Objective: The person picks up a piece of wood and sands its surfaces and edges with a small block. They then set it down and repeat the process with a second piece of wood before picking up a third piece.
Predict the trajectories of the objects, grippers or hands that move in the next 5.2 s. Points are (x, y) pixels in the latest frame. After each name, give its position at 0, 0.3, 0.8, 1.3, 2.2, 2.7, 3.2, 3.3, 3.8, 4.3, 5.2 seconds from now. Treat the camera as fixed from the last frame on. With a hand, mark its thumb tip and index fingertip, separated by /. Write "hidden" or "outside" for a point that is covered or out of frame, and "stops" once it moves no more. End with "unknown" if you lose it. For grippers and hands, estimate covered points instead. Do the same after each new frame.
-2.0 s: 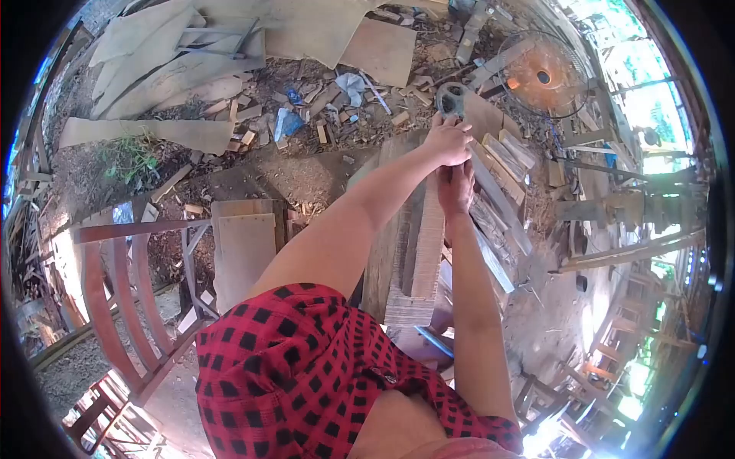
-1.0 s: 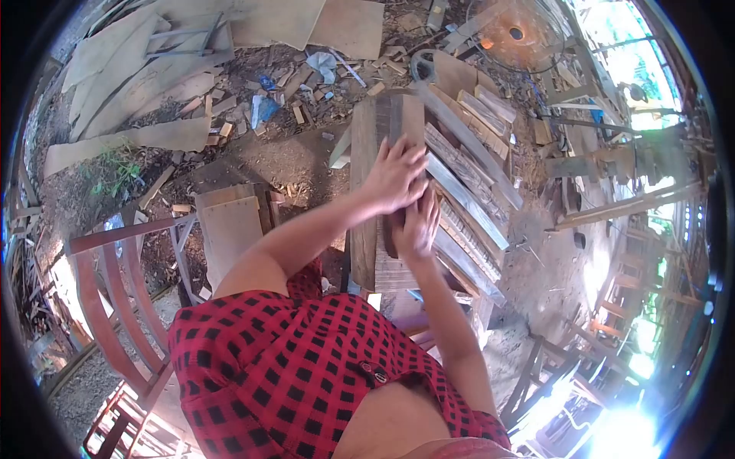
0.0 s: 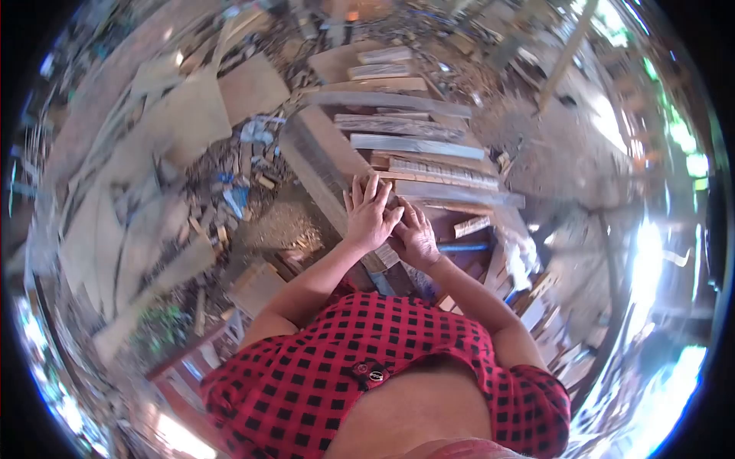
long narrow wooden plank: (341, 158) (341, 158) (351, 172) (345, 174) (360, 182) (415, 225) (406, 231) (399, 230) (387, 211) (379, 206) (349, 189)
small wooden sanding block: (393, 209) (427, 235) (467, 280) (470, 283) (466, 280) (467, 281) (464, 279) (463, 277) (465, 274) (407, 223) (379, 217)
left hand: (400, 211)/(387, 183) (398, 218)/(388, 182) (402, 197)/(383, 172) (382, 199)/(358, 160) (374, 218)/(353, 190) (385, 236)/(416, 239) (366, 254)/(385, 246) (365, 259)/(373, 255) (370, 252)/(370, 243) (385, 260)/(379, 261) (388, 205)/(389, 189)
right hand: (390, 238)/(387, 212) (431, 275)/(438, 247) (455, 308)/(468, 292) (457, 309)/(470, 296) (455, 308)/(467, 292) (455, 308)/(467, 292) (453, 308)/(466, 291) (452, 307)/(465, 290) (459, 301)/(468, 285) (411, 255)/(415, 235) (378, 232)/(382, 209)

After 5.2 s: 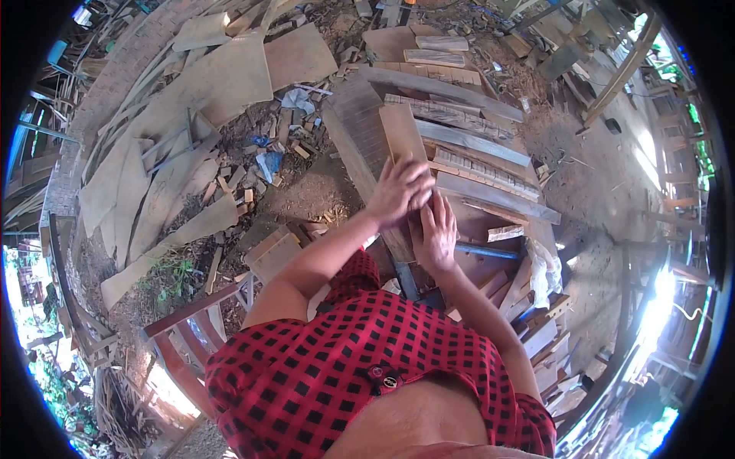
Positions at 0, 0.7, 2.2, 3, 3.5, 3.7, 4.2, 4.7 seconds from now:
small wooden sanding block: (418, 207) (410, 202) (419, 250) (402, 154) (389, 158) (377, 140) (416, 216) (380, 123)
left hand: (429, 196)/(432, 179) (415, 183)/(418, 165) (427, 231)/(429, 213) (410, 133)/(410, 123) (386, 132)/(384, 119) (375, 115)/(373, 102) (420, 192)/(419, 171) (385, 103)/(386, 92)
right hand: (415, 222)/(423, 199) (406, 215)/(413, 196) (413, 269)/(421, 246) (397, 178)/(405, 149) (391, 182)/(386, 149) (377, 158)/(375, 130) (412, 231)/(416, 207) (373, 137)/(379, 114)

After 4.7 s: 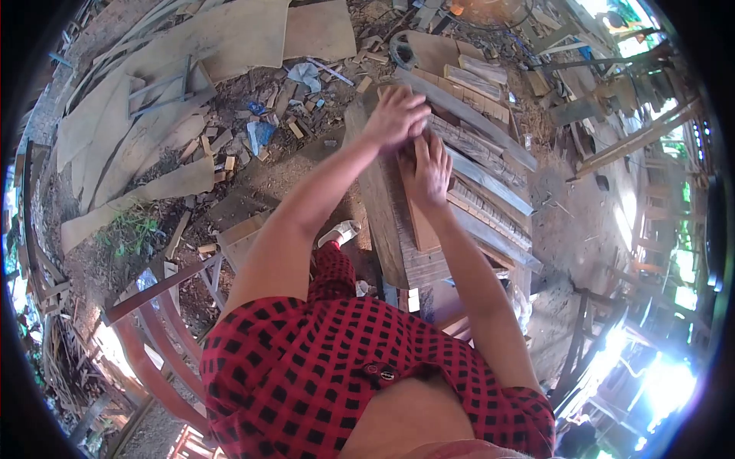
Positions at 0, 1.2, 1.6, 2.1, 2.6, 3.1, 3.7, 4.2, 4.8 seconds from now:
small wooden sanding block: (413, 142) (400, 126) (398, 121) (422, 231) (402, 97) (420, 217) (391, 109) (411, 175) (421, 172)
left hand: (424, 122)/(427, 110) (408, 106)/(410, 92) (408, 97)/(409, 84) (435, 214)/(440, 192) (413, 78)/(415, 69) (433, 197)/(434, 175) (398, 90)/(401, 79) (417, 149)/(418, 133) (433, 151)/(434, 132)
right hand: (404, 156)/(418, 134) (393, 142)/(403, 117) (391, 133)/(402, 110) (413, 250)/(430, 224) (392, 107)/(405, 86) (410, 234)/(425, 209) (384, 127)/(393, 100) (405, 192)/(414, 165) (411, 185)/(426, 159)

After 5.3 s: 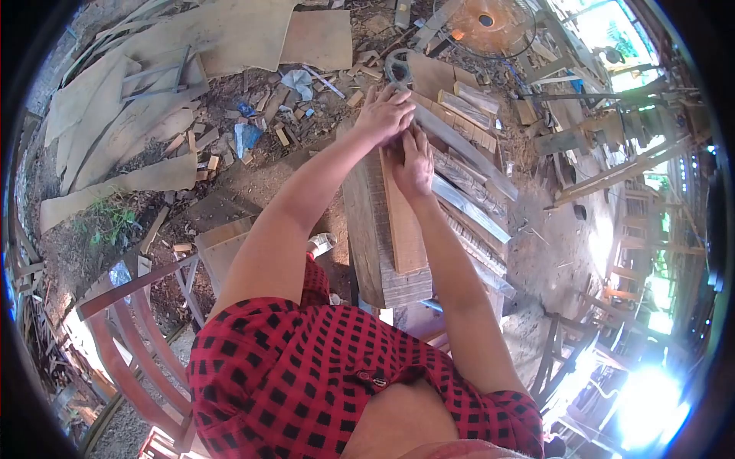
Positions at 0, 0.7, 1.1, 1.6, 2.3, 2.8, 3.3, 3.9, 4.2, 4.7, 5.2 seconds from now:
small wooden sanding block: (399, 140) (402, 238) (389, 128) (405, 251) (398, 127) (403, 206) (399, 231) (395, 142) (408, 247) (408, 207) (399, 154)
left hand: (411, 116)/(411, 105) (414, 220)/(419, 198) (399, 108)/(401, 96) (417, 229)/(421, 206) (413, 108)/(417, 97) (416, 182)/(419, 163) (412, 210)/(418, 190) (407, 120)/(409, 108) (424, 223)/(425, 203) (420, 186)/(425, 168) (411, 131)/(414, 117)
right hand: (390, 148)/(405, 129) (393, 252)/(408, 227) (382, 141)/(392, 119) (395, 263)/(411, 240) (387, 134)/(404, 116) (394, 217)/(408, 196) (389, 245)/(406, 220) (388, 152)/(403, 132) (398, 259)/(418, 235) (398, 217)/(416, 195) (390, 165)/(406, 145)

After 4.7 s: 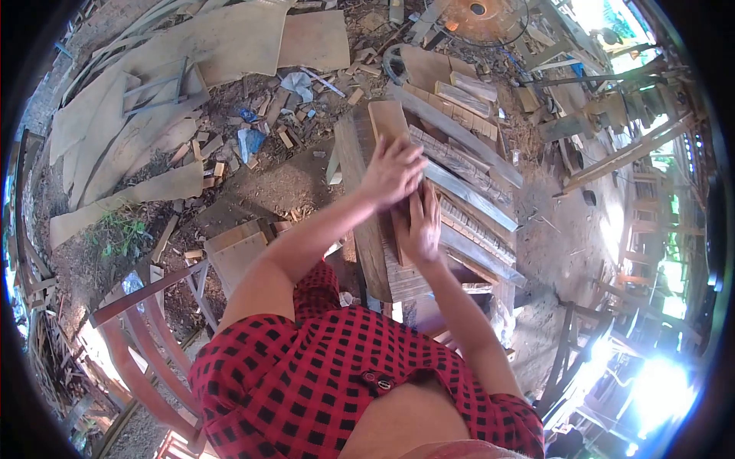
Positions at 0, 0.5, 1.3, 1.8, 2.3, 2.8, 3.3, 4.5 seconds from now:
long narrow wooden plank: (399, 178) (399, 178) (399, 178) (399, 178) (399, 178) (399, 178) (399, 178) (438, 219)
small wooden sanding block: (409, 199) (397, 147) (397, 183) (392, 149) (411, 258) (399, 120) (408, 215) (437, 263)
left hand: (419, 177)/(424, 159) (407, 123)/(409, 109) (406, 160)/(410, 142) (399, 123)/(401, 111) (426, 238)/(429, 216) (412, 101)/(414, 93) (420, 192)/(423, 167) (418, 211)/(404, 172)
right hand: (399, 210)/(415, 186) (388, 158)/(403, 137) (391, 198)/(402, 172) (383, 162)/(396, 138) (402, 273)/(419, 249) (389, 131)/(404, 113) (398, 230)/(413, 205) (426, 302)/(436, 283)

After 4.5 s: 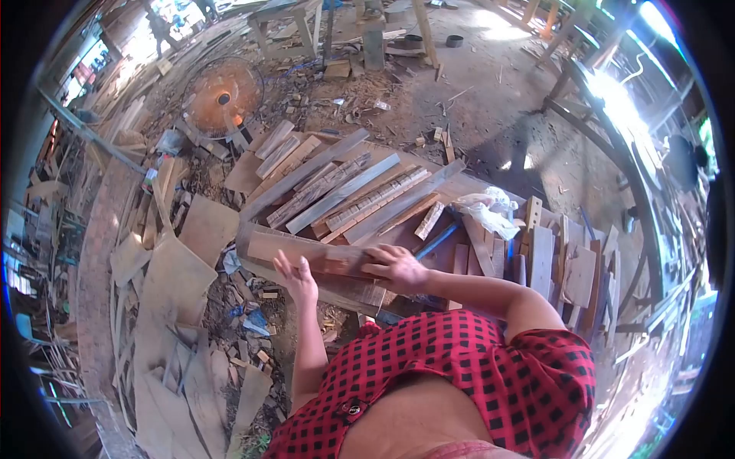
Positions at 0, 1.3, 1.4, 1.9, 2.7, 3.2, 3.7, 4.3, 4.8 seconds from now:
long narrow wooden plank: (296, 252) (328, 260) (364, 244) (522, 233) (552, 288) stops
small wooden sanding block: (347, 262) (466, 275) (481, 286) stops
wide square wooden board: (580, 275) (580, 275) (580, 275) (580, 275) (580, 275) (579, 274) (599, 253) (506, 252) (485, 266)
left hand: (303, 256)/(277, 250) (304, 231)/(307, 229) (338, 214)/(340, 209) (496, 247)/(500, 250) (432, 280)/(433, 281) (408, 292)/(407, 292) (430, 282)/(431, 281) (486, 255)/(487, 246) (457, 264)/(466, 255)
right hand: (381, 284)/(364, 269) (457, 294)/(463, 260) (463, 295)/(469, 254) (513, 301)/(539, 270) (567, 304)/(583, 298) (585, 293)/(585, 298) (613, 280)/(618, 277) (542, 252)/(537, 254) (515, 273)/(520, 264)

